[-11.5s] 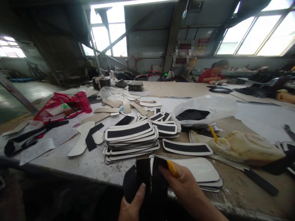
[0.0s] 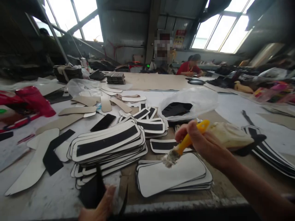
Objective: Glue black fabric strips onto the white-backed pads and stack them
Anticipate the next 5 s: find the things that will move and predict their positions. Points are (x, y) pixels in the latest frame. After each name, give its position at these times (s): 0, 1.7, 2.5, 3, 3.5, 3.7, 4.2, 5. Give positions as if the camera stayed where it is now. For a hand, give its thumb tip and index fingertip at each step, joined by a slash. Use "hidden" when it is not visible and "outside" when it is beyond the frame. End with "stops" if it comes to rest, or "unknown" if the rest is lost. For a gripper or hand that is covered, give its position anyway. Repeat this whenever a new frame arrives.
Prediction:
yellow-handled glue brush: (185, 143) (172, 181) (158, 192) (184, 176) (207, 161) (170, 170) (149, 163) (149, 167)
bundle of black fabric strips: hidden (117, 183) (109, 203) (110, 201) (111, 199) (113, 188) (122, 180) (122, 179)
black fabric strip: hidden hidden hidden hidden (201, 180) (173, 184) (166, 181) (169, 182)
right hand: (186, 122)/(175, 139) (169, 174)/(170, 182) (148, 196)/(144, 196) unknown

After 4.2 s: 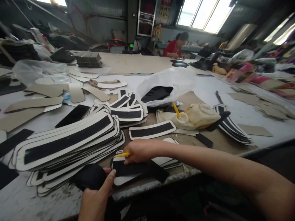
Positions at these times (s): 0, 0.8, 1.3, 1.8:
yellow-handled glue brush: (124, 155) (124, 158) (124, 158) (151, 153)
left hand: (115, 169)/(108, 171) (119, 169)/(110, 172) (117, 164)/(111, 172) (117, 165)/(111, 170)
right hand: (125, 164)/(129, 163) (128, 163)/(126, 162) (128, 161)/(127, 160) (152, 158)/(153, 157)

